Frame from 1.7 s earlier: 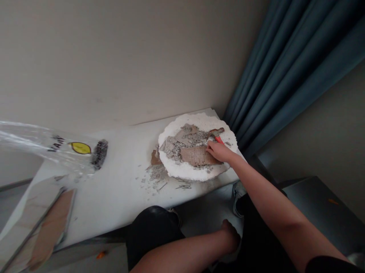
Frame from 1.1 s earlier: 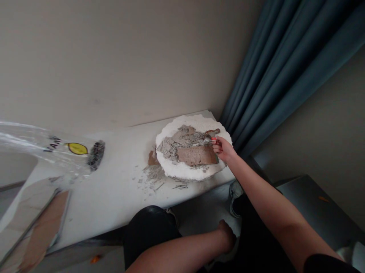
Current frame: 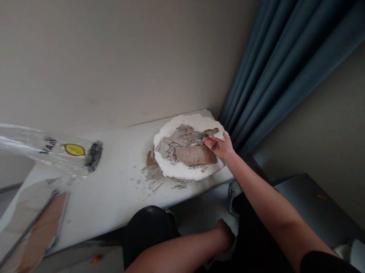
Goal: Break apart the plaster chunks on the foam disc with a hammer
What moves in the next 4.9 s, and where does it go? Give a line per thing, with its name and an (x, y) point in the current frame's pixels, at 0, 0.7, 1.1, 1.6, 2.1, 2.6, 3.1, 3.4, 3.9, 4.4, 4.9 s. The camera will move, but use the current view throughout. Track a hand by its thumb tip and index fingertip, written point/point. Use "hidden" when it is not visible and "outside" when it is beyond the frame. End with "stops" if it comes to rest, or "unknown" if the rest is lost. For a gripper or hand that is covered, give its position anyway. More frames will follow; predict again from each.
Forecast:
handful of small dark nails: (215, 145) (215, 144) (215, 143) (216, 144) (215, 144) (212, 145) (200, 159) (201, 154) (201, 156) (201, 158) (200, 155)
right hand: (223, 133)/(212, 135) (224, 131)/(211, 133) (225, 130)/(212, 132) (225, 131)/(215, 133) (219, 133)/(214, 132) (211, 143)/(208, 133) (196, 156)/(193, 147) (196, 155)/(196, 142) (194, 154)/(196, 145) (195, 152)/(198, 149) (199, 152)/(194, 144)

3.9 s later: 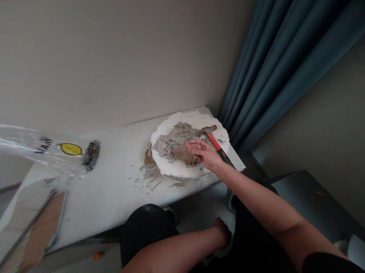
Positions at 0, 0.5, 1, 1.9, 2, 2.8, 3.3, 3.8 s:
left hand: (224, 249)/(226, 242) (224, 249)/(227, 243) (224, 250)/(226, 242) (224, 247)/(225, 240) (223, 247)/(225, 238) (222, 242)/(223, 235) (219, 226)/(219, 222) (223, 206)/(217, 207)
right hand: (191, 153)/(193, 143) (193, 150)/(195, 147) (196, 151)/(191, 142) (195, 152)/(194, 148) (195, 150)/(195, 148) (202, 148)/(196, 145) (188, 154)/(179, 154) (203, 144)/(201, 141)

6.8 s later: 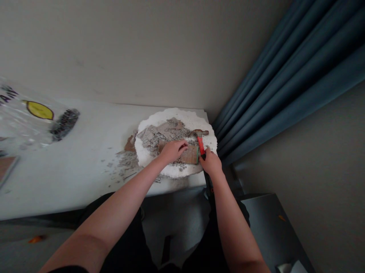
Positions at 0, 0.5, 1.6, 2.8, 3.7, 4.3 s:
claw hammer with red and black handle: (204, 156) (204, 157) (211, 169) (205, 169) stops
left hand: (187, 147)/(187, 148) (187, 148)/(187, 148) (187, 148)/(187, 139) (186, 150)/(186, 139) (185, 151)/(187, 140) (175, 142)/(176, 135)
right hand: (201, 157)/(204, 153) (201, 157)/(205, 151) (208, 171)/(207, 152) (202, 171)/(200, 152) stops

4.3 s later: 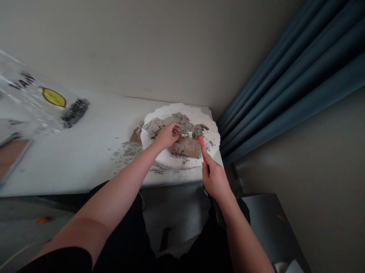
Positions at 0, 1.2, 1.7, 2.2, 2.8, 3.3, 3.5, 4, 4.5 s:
left hand: (179, 135)/(181, 129) (172, 140)/(174, 140) (186, 147)/(187, 149) (191, 149)/(192, 150) (190, 140)/(190, 142) (191, 142)/(191, 143) (191, 142)/(191, 143) (191, 142)/(192, 143) (192, 143)/(193, 137)

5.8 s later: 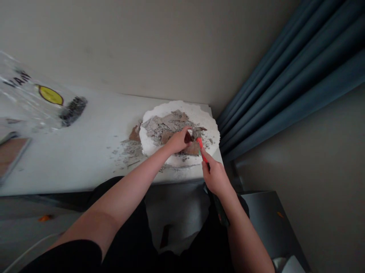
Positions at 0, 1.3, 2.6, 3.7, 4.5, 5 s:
claw hammer with red and black handle: (206, 162) (205, 161) (210, 160) (216, 161) (211, 161) (207, 161)
left hand: (190, 143)/(192, 130) (177, 136)/(178, 136) (194, 140)/(194, 141) (194, 141)/(195, 135) stops
right hand: (205, 163)/(202, 148) (204, 164)/(201, 148) (208, 161)/(206, 147) (212, 160)/(210, 144) (209, 162)/(207, 146) (207, 163)/(203, 148)

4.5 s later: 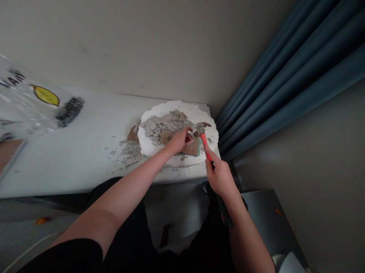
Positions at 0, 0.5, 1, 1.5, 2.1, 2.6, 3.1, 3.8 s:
left hand: (193, 142)/(193, 132) (192, 142)/(192, 132) (189, 141)/(191, 130) (167, 139)/(168, 138) (168, 138)/(168, 140) (169, 138)/(171, 138) (191, 143)/(193, 144) (193, 140)/(195, 141)

